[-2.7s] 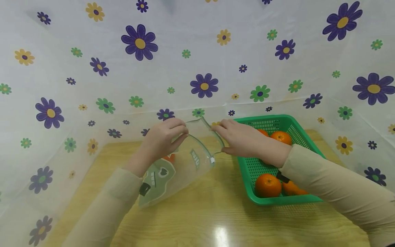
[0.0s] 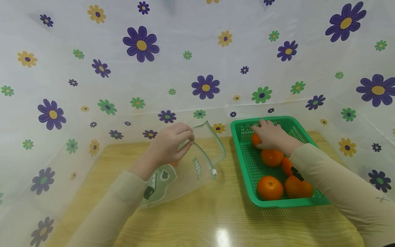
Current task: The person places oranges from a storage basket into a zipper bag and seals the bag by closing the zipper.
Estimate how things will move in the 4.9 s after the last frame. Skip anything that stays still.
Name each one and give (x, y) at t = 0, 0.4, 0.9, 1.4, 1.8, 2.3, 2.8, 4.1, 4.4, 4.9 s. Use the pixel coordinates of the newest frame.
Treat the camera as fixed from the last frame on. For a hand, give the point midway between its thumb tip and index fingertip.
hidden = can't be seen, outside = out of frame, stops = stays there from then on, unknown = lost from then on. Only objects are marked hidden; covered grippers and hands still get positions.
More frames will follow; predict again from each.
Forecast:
orange: (258, 140) (258, 140) (258, 140) (258, 140) (257, 141) (257, 141) (257, 141) (254, 141) (253, 140) (250, 140)

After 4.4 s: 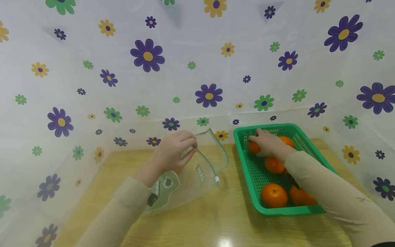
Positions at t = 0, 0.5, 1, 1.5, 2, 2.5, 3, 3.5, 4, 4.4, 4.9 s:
orange: (256, 146) (253, 146) (252, 146) (249, 146) (248, 146) (244, 147) (237, 147) (228, 149) (222, 151) (219, 155) (219, 156)
left hand: (191, 148) (191, 148) (191, 149) (192, 149) (192, 148) (191, 147) (190, 146) (190, 146) (188, 141) stops
right hand: (242, 146) (240, 146) (240, 148) (238, 148) (236, 147) (231, 148) (225, 149) (217, 152) (210, 154) (208, 157) (207, 159)

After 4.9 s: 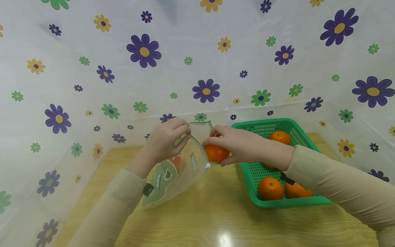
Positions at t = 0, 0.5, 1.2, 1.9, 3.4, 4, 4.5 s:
orange: (216, 151) (211, 157) (166, 181) stops
right hand: (204, 155) (204, 153) (206, 154) (212, 151) (235, 148) (244, 147) (247, 148)

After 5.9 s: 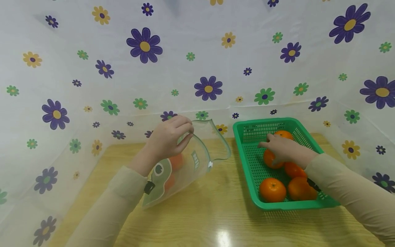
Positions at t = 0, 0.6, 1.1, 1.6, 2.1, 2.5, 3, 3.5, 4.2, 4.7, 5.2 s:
orange: (274, 158) (274, 159) (274, 159) (273, 159) (268, 154) (264, 151) (258, 148) (252, 147) (243, 148) (237, 145) (231, 144)
right hand: (254, 155) (257, 159) (257, 159) (256, 157) (251, 153) (248, 150) (242, 148) (239, 147) (229, 149) (224, 147) (220, 147)

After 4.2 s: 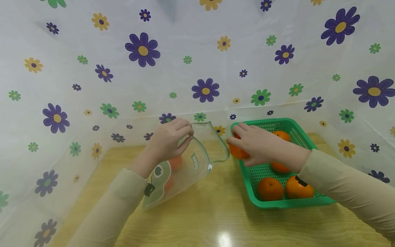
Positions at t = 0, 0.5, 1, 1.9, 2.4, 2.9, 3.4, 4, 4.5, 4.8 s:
orange: (239, 148) (234, 145) (228, 144) (222, 147) (221, 150) (220, 151) (178, 176) stops
right hand: (227, 150) (222, 148) (217, 147) (211, 151) (209, 153) (208, 153) (211, 153) (214, 153) (218, 152) (221, 152)

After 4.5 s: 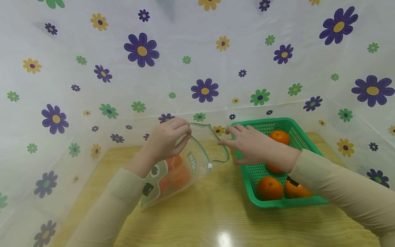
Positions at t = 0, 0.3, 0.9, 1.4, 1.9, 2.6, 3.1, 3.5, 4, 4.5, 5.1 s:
right hand: (218, 152) (221, 151) (227, 150) (237, 151) (245, 153) (254, 158) (259, 158) stops

